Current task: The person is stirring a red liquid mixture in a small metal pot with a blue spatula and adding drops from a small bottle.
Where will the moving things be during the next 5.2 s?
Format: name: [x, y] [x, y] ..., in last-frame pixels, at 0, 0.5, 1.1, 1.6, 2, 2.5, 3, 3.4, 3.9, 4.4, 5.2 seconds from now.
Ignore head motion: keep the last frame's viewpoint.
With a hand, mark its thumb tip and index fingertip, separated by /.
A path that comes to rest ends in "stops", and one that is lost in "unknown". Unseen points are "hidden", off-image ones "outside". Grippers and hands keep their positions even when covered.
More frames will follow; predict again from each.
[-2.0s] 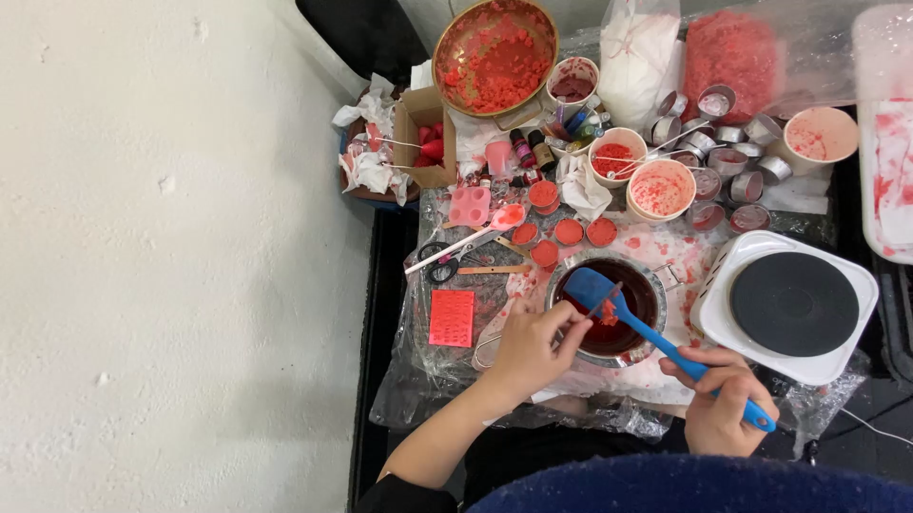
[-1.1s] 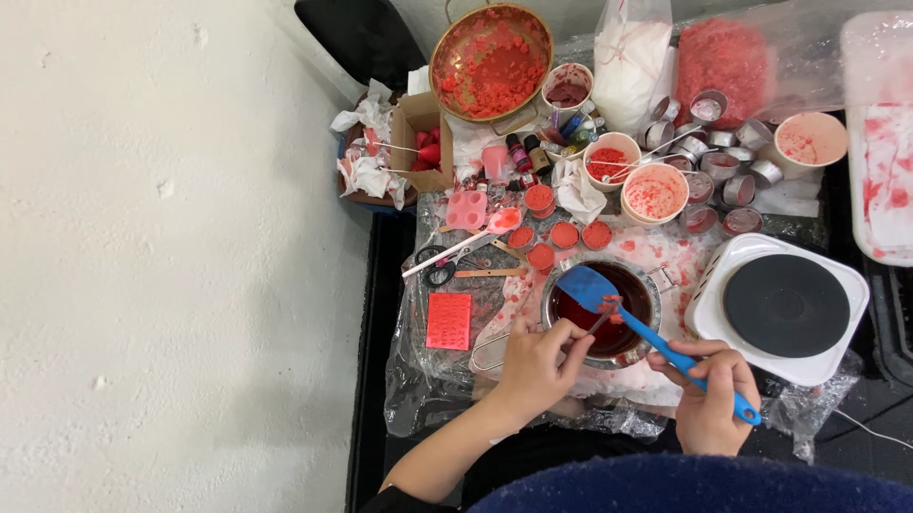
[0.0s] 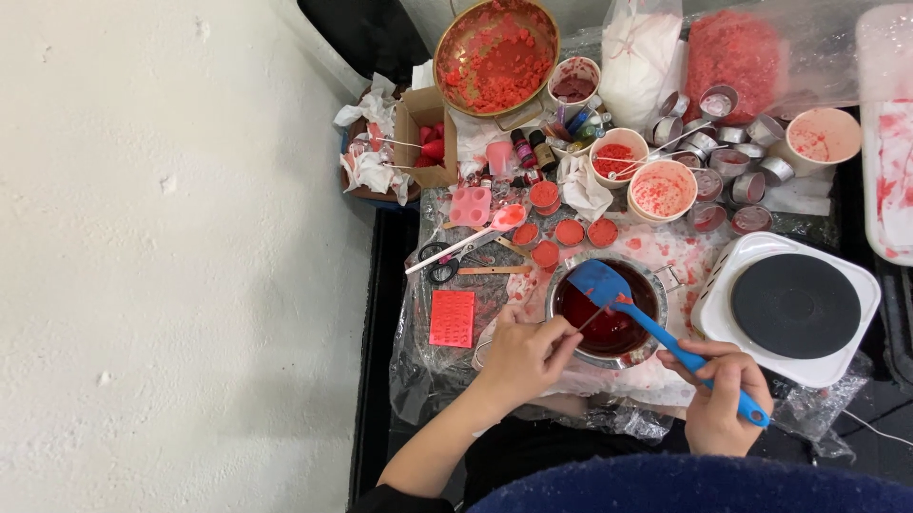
blue silicone spatula: [658, 333] [652, 338] [683, 345] [679, 345] [675, 342] [673, 339] [670, 332] [678, 309] [667, 306] [674, 305] [675, 310]
thin metal scraper blade: [593, 316] [605, 323] [579, 305] [605, 310] [594, 309] [596, 292] [607, 299] [587, 285] [602, 294] [592, 291] [599, 298]
left hand: [578, 338]/[569, 338] [585, 341]/[576, 337] [562, 328]/[555, 327] [586, 338]/[581, 335] [586, 328]/[580, 331] [586, 316]/[580, 317] [591, 319]/[582, 322] [575, 308]/[567, 310] [594, 317]/[586, 321] [578, 313]/[572, 313] [591, 320]/[587, 323]
right hand: [732, 359]/[705, 374] [705, 362]/[686, 372] [780, 360]/[739, 375] [797, 370]/[741, 384] [786, 367]/[735, 378] [780, 368]/[725, 373] [769, 345]/[728, 359] [788, 318]/[735, 332] [774, 311]/[724, 329] [787, 310]/[736, 328] [790, 317]/[740, 335]

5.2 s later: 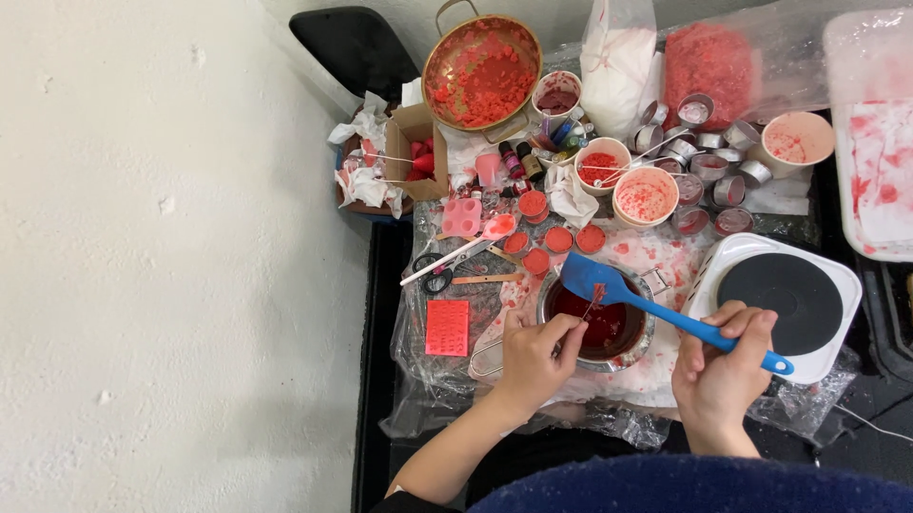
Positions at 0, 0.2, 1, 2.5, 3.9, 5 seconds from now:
blue silicone spatula: [666, 313] [671, 315] [684, 320] [677, 336] [637, 344] [672, 334]
thin metal scraper blade: [591, 305] [592, 306] [592, 310] [571, 303] stops
left hand: [584, 326]/[580, 329] [585, 327]/[579, 330] [583, 331]/[576, 336] [554, 325]/[558, 304] [544, 322]/[541, 310] [554, 321]/[549, 323]
right hand: [778, 317]/[730, 337] [785, 320]/[736, 342] [798, 321]/[750, 342] [760, 321]/[718, 353] [646, 340]/[650, 355] [763, 320]/[709, 346]

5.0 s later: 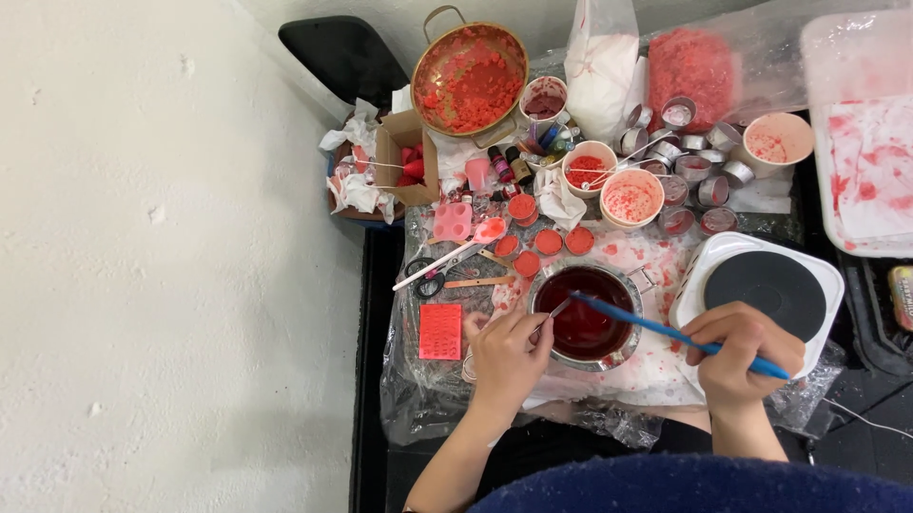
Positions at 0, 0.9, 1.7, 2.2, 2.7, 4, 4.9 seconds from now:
blue silicone spatula: [665, 331] [659, 323] [649, 328] [633, 327] [650, 314] [648, 306] [664, 325]
thin metal scraper blade: [561, 306] [554, 301] [478, 290] [488, 282] stops
left hand: [550, 321]/[544, 323] [538, 319]/[535, 322] [475, 298]/[471, 299] [476, 296]/[468, 281] [528, 371]/[522, 325] [540, 349]/[523, 321] [544, 361]/[530, 334]
right hand: [753, 315]/[702, 342] [727, 303]/[690, 328] [674, 307]/[662, 325] [649, 311]/[641, 324] [667, 294]/[656, 308] [639, 312]/[652, 295] [681, 313]/[683, 309]

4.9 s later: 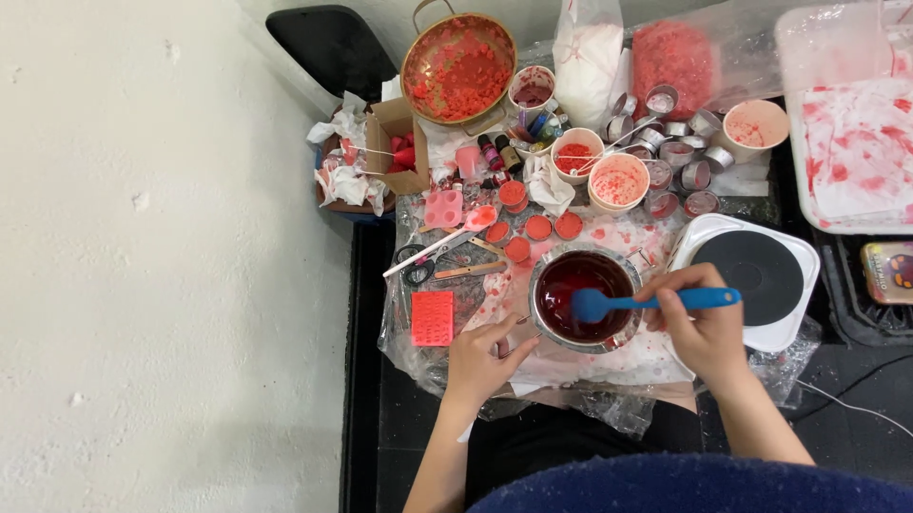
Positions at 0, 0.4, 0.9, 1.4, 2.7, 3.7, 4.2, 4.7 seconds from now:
blue silicone spatula: [649, 302] [685, 303] [681, 329] [668, 306] [642, 328] [632, 275] [599, 281] [622, 280]
right hand: [664, 290]/[666, 286] [719, 307]/[719, 302] [714, 332]/[708, 329] [671, 313]/[680, 305] [682, 327]/[661, 329] [634, 284]/[642, 270] [603, 288]/[606, 281] [628, 273]/[630, 265]

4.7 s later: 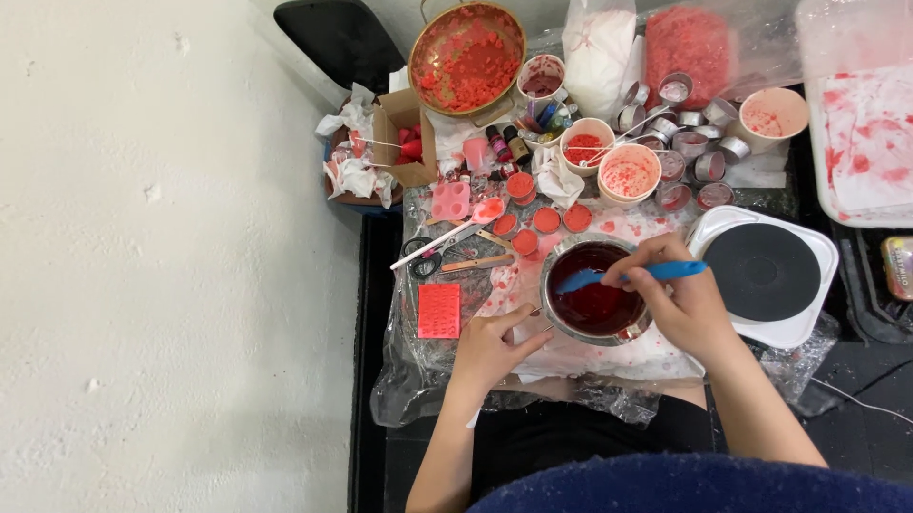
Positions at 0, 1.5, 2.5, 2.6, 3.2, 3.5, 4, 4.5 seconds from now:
blue silicone spatula: [628, 276] [651, 269] [657, 317] [670, 309] [671, 312] [663, 311] [677, 297] [683, 300]
left hand: [548, 336]/[534, 310] [560, 345]/[541, 313] [555, 341]/[537, 312] [555, 342]/[537, 311] [555, 338]/[538, 308] [552, 340]/[537, 309] [561, 342]/[532, 293] [609, 344]/[631, 323]
right hand: [634, 269]/[636, 261] [663, 282]/[668, 270] [675, 313]/[662, 318] [677, 308]/[680, 302] [677, 323]/[687, 306] [681, 316]/[688, 304] [692, 310]/[699, 299] [688, 312]/[697, 300]

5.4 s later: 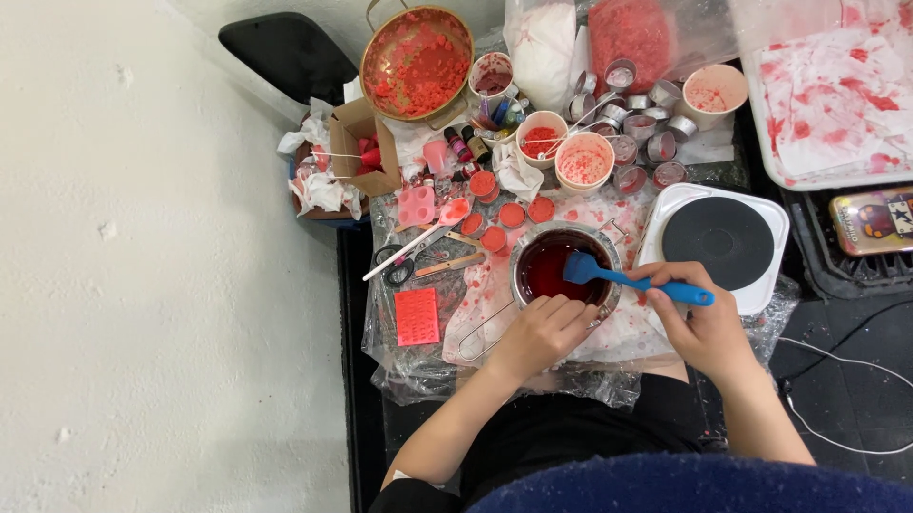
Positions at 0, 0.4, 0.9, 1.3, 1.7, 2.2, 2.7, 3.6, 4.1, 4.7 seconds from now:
blue silicone spatula: [632, 282] [624, 285] [610, 259] [594, 235] stops
left hand: [585, 328]/[592, 308] [600, 328]/[587, 311] [530, 314]/[513, 309] [451, 277]/[448, 265] [498, 286]/[486, 283] [544, 307]/[512, 274] [544, 326]/[524, 331] stops
right hand: [650, 291]/[657, 279] [641, 296]/[648, 285] [638, 268]/[666, 239] [628, 253]/[667, 207] [610, 295]/[604, 272] [680, 296]/[663, 283] [631, 310]/[629, 302] [627, 307]/[633, 307] [613, 312]/[623, 315] [592, 277]/[607, 272]

